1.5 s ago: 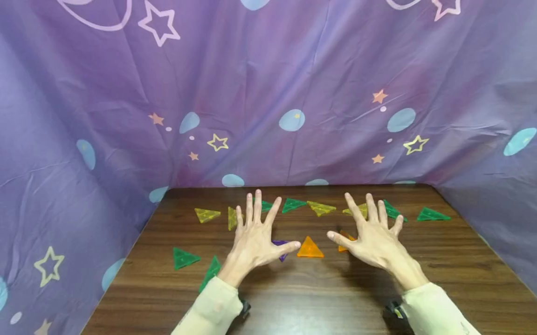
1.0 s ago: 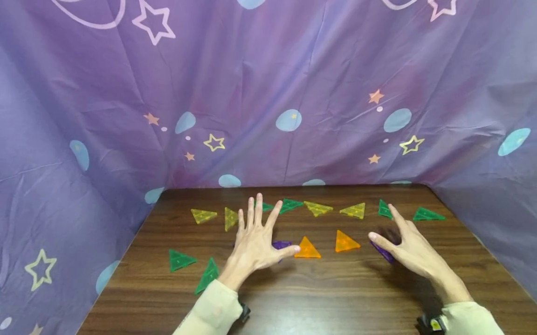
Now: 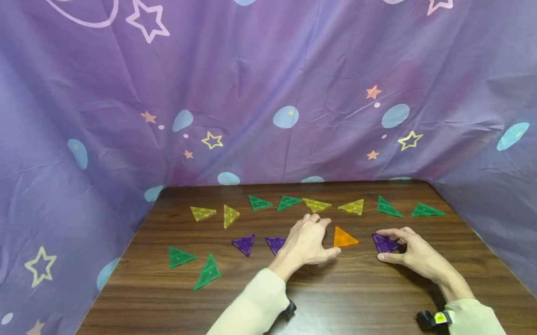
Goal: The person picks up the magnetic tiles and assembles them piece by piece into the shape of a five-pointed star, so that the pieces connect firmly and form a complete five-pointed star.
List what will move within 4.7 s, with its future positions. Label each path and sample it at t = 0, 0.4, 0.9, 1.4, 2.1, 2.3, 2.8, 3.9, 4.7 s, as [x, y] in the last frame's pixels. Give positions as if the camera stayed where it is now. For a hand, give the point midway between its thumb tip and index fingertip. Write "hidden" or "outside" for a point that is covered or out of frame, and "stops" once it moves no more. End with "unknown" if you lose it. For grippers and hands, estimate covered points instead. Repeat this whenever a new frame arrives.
purple triangle tile: [384, 244] [387, 244] [386, 245] [378, 246] [370, 246] [370, 246] [367, 245] stops
orange triangle tile: [301, 244] [301, 244] [301, 244] [301, 244] [301, 244] [301, 244] [301, 244] [306, 246] [312, 247]
left hand: [339, 234] [347, 235] [345, 246] [349, 245] [349, 242] [348, 240] [353, 240] [313, 230] [317, 244]
right hand: [380, 242] [381, 241] [381, 241] [372, 242] [367, 242] [368, 242] [365, 242] stops

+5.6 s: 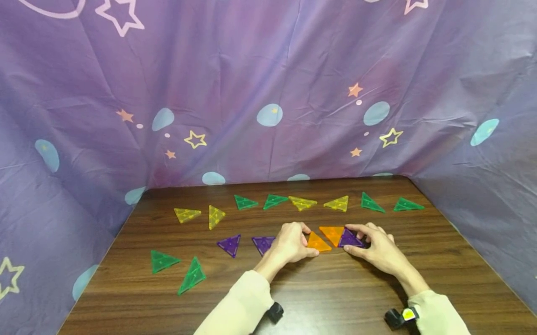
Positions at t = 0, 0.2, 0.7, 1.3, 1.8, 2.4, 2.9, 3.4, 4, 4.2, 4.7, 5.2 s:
purple triangle tile: [263, 245] [263, 245] [263, 245] [263, 245] [263, 245] [263, 246] [270, 253] [281, 260] [295, 271] [304, 271] [330, 268] [340, 265]
left hand: [320, 240] [321, 240] [324, 239] [324, 238] [299, 224] [264, 238] [272, 249] [279, 255] [293, 265] [303, 267] [327, 266] [338, 263]
right hand: [350, 235] [349, 235] [349, 235] [349, 236] [350, 235] [350, 234] [352, 233] [365, 230] [359, 229] stops

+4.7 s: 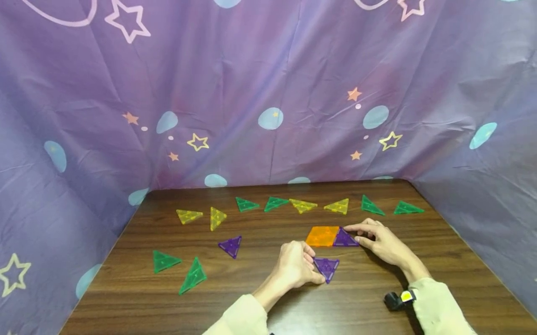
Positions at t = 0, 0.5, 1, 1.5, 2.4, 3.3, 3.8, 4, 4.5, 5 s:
purple triangle tile: [344, 239] [343, 239] [345, 240] [345, 239] [343, 239] [342, 238] [341, 237] [340, 236] [340, 237] [328, 239]
orange triangle tile: [329, 234] [328, 233] [328, 233] [328, 232] [328, 233] [327, 232] [326, 231] [324, 231] [324, 232] [312, 234]
orange triangle tile: [316, 240] [316, 238] [316, 234] [313, 234] [316, 240] [315, 239] [314, 238] [313, 238] [312, 237] [300, 241]
purple triangle tile: [327, 267] [337, 264] [347, 259] [348, 255] [346, 254] [345, 253] [344, 252] [343, 251] [343, 251] [331, 254]
purple triangle tile: [232, 246] [232, 246] [232, 246] [232, 246] [232, 246] [235, 247] [241, 249] [244, 252] [264, 255] [279, 257]
left hand: [326, 267] [338, 264] [347, 259] [349, 258] [303, 244] [246, 247] [250, 250] [249, 250] [269, 253] [284, 251]
right hand: [355, 230] [355, 231] [355, 231] [355, 230] [353, 235] [352, 234] [351, 234] [350, 233] [350, 234] [339, 236]

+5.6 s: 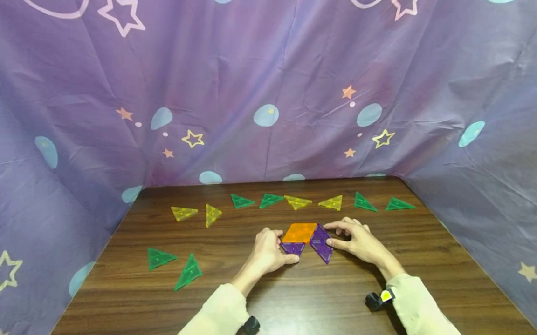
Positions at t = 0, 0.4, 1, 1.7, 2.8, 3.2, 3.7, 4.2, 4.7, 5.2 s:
left hand: [297, 243] [298, 242] [298, 239] [295, 238] [305, 224] [327, 213] [343, 209] [359, 209] [372, 206] [374, 214]
right hand: [331, 232] [330, 233] [331, 234] [371, 213] [398, 211] stops

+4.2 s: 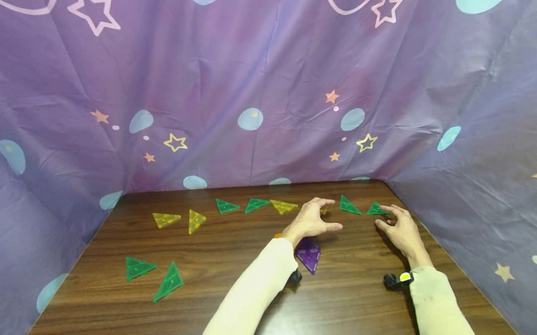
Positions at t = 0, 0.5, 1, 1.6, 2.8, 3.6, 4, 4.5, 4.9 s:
green triangle tile: [377, 209] [372, 209] [378, 208] [371, 216] [365, 219] stops
green triangle tile: [347, 206] [348, 207] [349, 205] [351, 217] [356, 216] stops
left hand: [344, 212] [356, 209] [359, 216] [354, 217] [346, 201] [289, 207] [289, 210] stops
right hand: [382, 213] [382, 214] [382, 215] [374, 215] [368, 220] [370, 216] [375, 204] [339, 204] [328, 211]

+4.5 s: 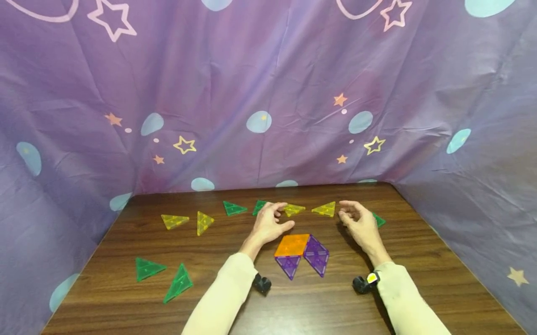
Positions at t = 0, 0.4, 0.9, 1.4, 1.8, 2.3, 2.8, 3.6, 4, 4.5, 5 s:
yellow triangle tile: [326, 209] [324, 208] [323, 215] [319, 217] stops
yellow triangle tile: [293, 209] [292, 208] [305, 219] [304, 219] [307, 215] [309, 214] stops
left hand: [297, 213] [299, 215] [305, 218] [309, 218] [309, 218] [303, 217] [274, 215] [255, 214] stops
right hand: [347, 207] [336, 213] [330, 215] [325, 218] [324, 218] [329, 215] [329, 214] [324, 199] [295, 196] [279, 201] [276, 210]

